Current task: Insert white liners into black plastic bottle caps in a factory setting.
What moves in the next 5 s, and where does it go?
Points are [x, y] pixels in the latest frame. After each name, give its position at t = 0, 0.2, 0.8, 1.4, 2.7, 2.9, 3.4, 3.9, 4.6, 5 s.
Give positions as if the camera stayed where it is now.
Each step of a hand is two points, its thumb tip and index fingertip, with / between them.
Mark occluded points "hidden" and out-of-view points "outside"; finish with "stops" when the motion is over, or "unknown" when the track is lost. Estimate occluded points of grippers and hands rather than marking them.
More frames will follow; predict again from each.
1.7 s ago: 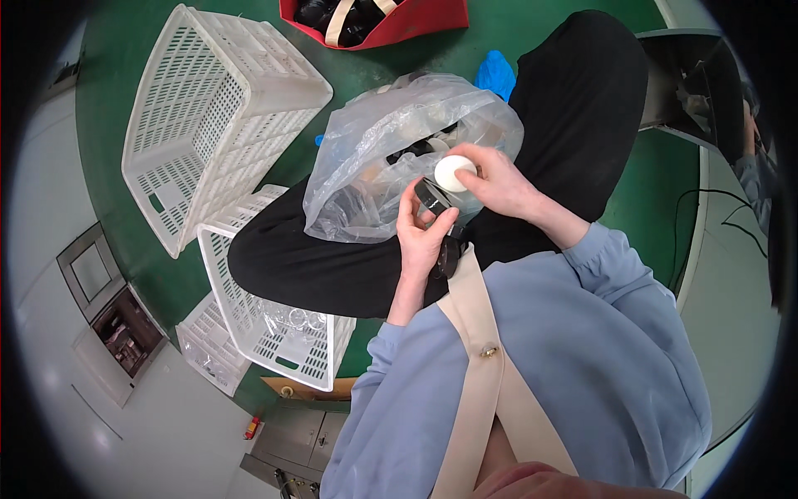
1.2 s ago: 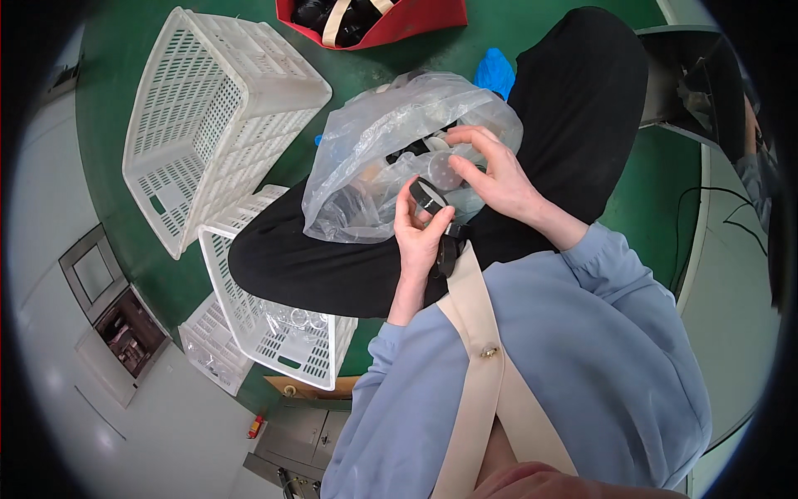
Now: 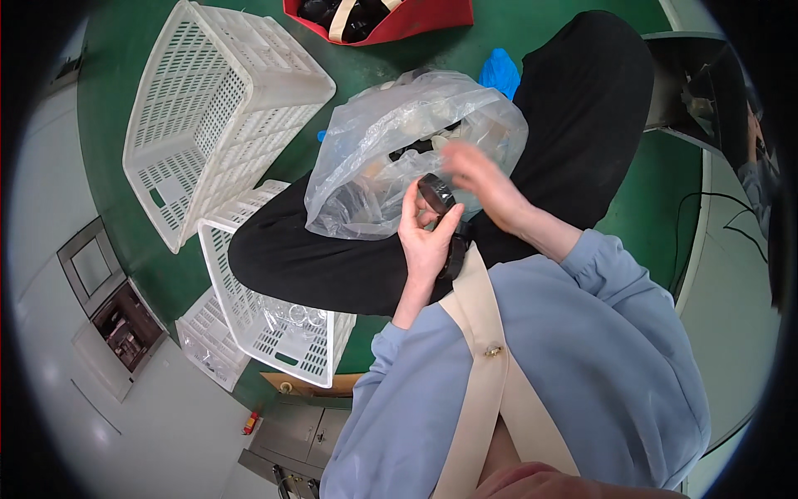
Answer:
translucent plastic bag: [405, 147] [405, 147] [405, 147] [405, 147] [405, 147] [405, 147] [444, 127] [427, 142] [436, 140] [444, 126]
black plastic bottle cap: [436, 193] [437, 194] [429, 191] [444, 214] [270, 294] [299, 260] hidden hidden hidden hidden
black plastic bottle cap: hidden hidden [447, 233] [446, 192] [281, 285] [317, 259] hidden hidden hidden hidden
white round liner: hidden hidden [431, 192] [442, 216] hidden hidden hidden hidden hidden hidden
left hand: [458, 209]/[421, 180] [461, 208]/[423, 179] [413, 195]/[449, 199] [416, 186]/[433, 176] [273, 294]/[265, 293] [306, 269]/[293, 267] [369, 185]/[373, 166] [382, 121]/[381, 108] [453, 143]/[434, 116] [467, 172]/[464, 165]
right hand: [453, 166]/[438, 163] [471, 141]/[452, 144] [442, 214]/[427, 167] [450, 205]/[443, 166] [432, 158]/[428, 152] [441, 162]/[434, 150] [434, 110]/[432, 104] [450, 123]/[438, 116] [458, 99]/[452, 90] [456, 109]/[449, 91]

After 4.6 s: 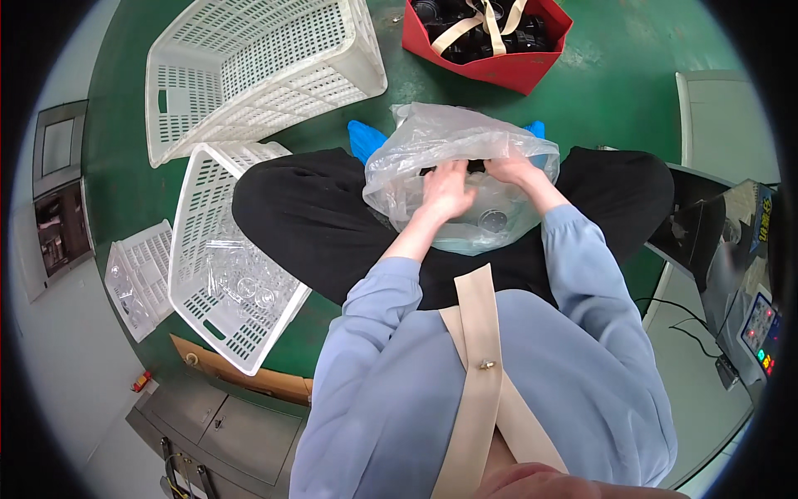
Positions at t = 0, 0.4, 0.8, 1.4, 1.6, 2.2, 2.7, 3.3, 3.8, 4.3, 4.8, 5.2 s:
translucent plastic bag: [461, 177] [471, 169] [460, 125] [449, 171] [446, 170] [439, 165] [438, 168] [431, 173] [452, 175] [453, 174] stops
left hand: [471, 186]/[465, 157] [470, 215]/[468, 209] [438, 113]/[439, 107] [432, 185]/[440, 177] [446, 161]/[452, 151] [428, 85]/[437, 95] [422, 84]/[428, 92] [430, 156]/[432, 153] [444, 176]/[443, 175] [457, 175]/[455, 175] [469, 188]/[467, 187] [482, 174]/[482, 169]
right hand: [486, 152]/[483, 142] [478, 159]/[478, 142] [482, 97]/[480, 82] [473, 189]/[467, 179] [486, 190]/[481, 182] [459, 157]/[454, 144] [486, 228]/[487, 214] [467, 210]/[467, 201] [499, 194]/[498, 189] [474, 196]/[473, 190] [492, 183]/[490, 175] [492, 183]/[491, 179]

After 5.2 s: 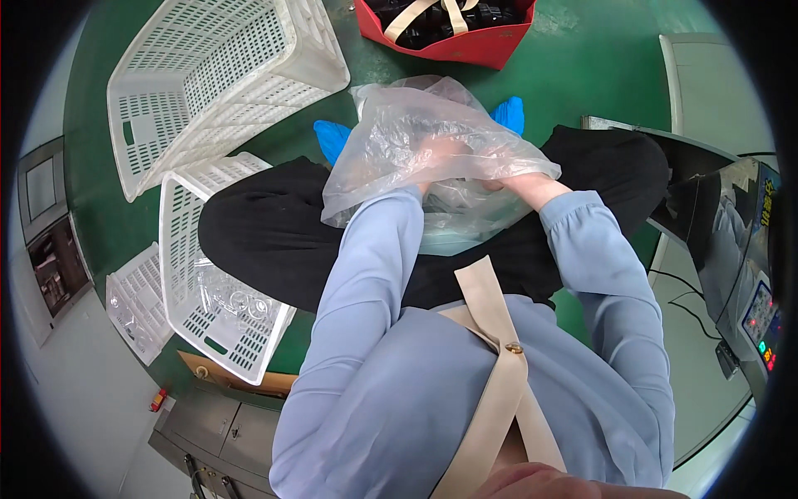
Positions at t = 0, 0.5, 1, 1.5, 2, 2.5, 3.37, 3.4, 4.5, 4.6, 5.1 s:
stack of white round liners: hidden hidden hidden hidden [464, 171] [454, 174] hidden hidden [444, 180] [441, 178] [447, 166]
left hand: [463, 156]/[462, 151] [455, 165]/[453, 158] [460, 159]/[460, 144] [455, 176]/[463, 158] [461, 174]/[461, 165] [449, 178]/[451, 165] [452, 174]/[458, 166] [452, 175]/[459, 166] [442, 166]/[445, 155] stops
right hand: [473, 167]/[472, 163] [475, 159]/[471, 153] [467, 155]/[463, 147] [473, 160]/[467, 151] [480, 168]/[474, 163] unknown

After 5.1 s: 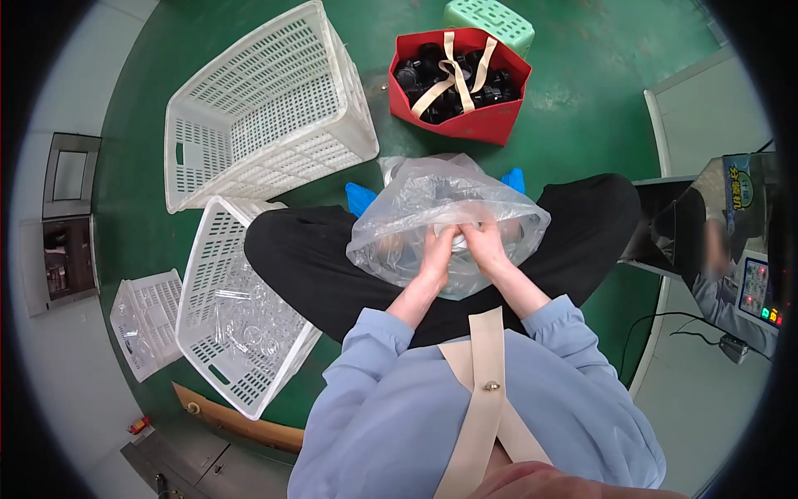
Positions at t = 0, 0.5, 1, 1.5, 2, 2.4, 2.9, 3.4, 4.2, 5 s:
translucent plastic bag: [446, 222] [415, 218] stops
large off-white slotted crate: [271, 115] [271, 115] [271, 115] [263, 120] [237, 117] [272, 83] [301, 58] [281, 78] [244, 110] [289, 86]
stack of white round liners: [458, 222] [447, 263] [454, 263] [439, 257] [445, 239] [445, 232] [440, 239] [437, 251] [451, 251] [348, 232]
left hand: [456, 226]/[451, 214] [442, 262]/[451, 242] [446, 266]/[461, 242] [435, 261]/[444, 235] [446, 244]/[450, 222] [452, 234]/[454, 211] [437, 242]/[443, 220] [433, 252]/[440, 234] [449, 254]/[457, 232] [343, 238]/[344, 206]
right hand: [462, 222]/[458, 208] [473, 205]/[468, 186] [459, 239]/[460, 239] [337, 136]/[334, 115] [253, 52]/[279, 45] [330, 36]/[337, 45] [392, 45]/[380, 51] [362, 109]/[347, 115] [295, 115]/[284, 78] [318, 137]/[304, 132]

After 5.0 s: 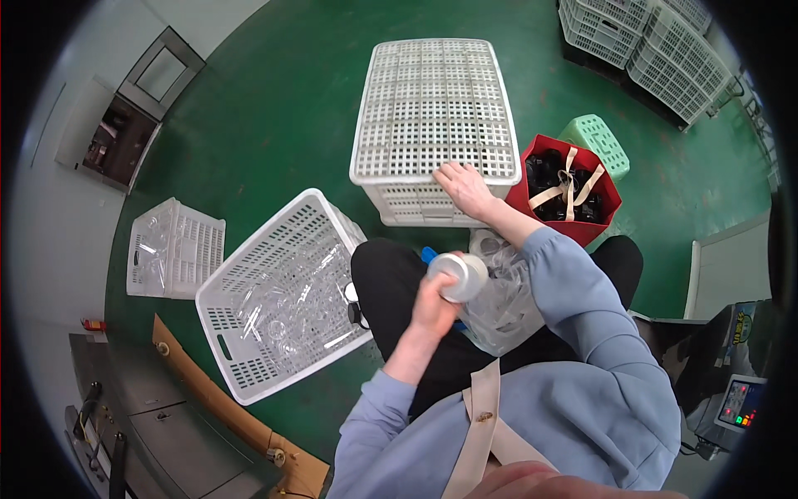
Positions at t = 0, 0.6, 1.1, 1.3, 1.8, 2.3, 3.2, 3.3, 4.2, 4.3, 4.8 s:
large off-white slotted crate: [435, 128] [427, 156] stops
stack of white round liners: [458, 277] [448, 169] [449, 185] [446, 180] [459, 175] [444, 182] stops
left hand: [451, 280]/[459, 255] [452, 167]/[446, 157] [450, 187]/[434, 171] [445, 182]/[428, 168] [461, 181]/[441, 162] [321, 241]/[323, 246] [355, 315]/[366, 300] [355, 318]/[366, 307] [372, 312]/[372, 308] [369, 308]/[369, 305] [377, 313]/[382, 308]
right hand: [449, 186]/[440, 176] [558, 232]/[555, 218] [533, 244]/[530, 231] [529, 248]/[525, 237] [523, 259]/[519, 245] [534, 266]/[528, 254] [549, 274]/[548, 268] [552, 271]/[550, 266] [555, 218]/[551, 213] stops

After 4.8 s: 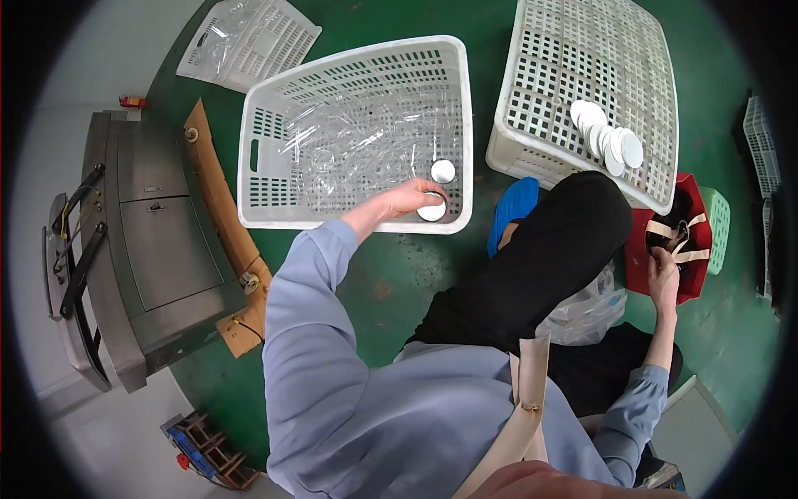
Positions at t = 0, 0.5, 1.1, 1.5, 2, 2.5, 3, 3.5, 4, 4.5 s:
black plastic bottle cap: [431, 207] [432, 207] [447, 204] [447, 204] [447, 204] [447, 204] hidden hidden hidden hidden
black cap with white liner: [443, 171] [443, 171] [451, 175] [438, 171] [446, 182] [444, 183] [547, 232] [633, 297] [621, 294] [617, 296]
left hand: [443, 202]/[451, 201] [438, 197]/[450, 201] [453, 180]/[446, 166] [442, 168]/[441, 168] [457, 188]/[450, 178] [452, 182]/[448, 176] [524, 202]/[540, 202] [592, 280]/[600, 263] [583, 273]/[584, 261] [580, 276]/[589, 254]

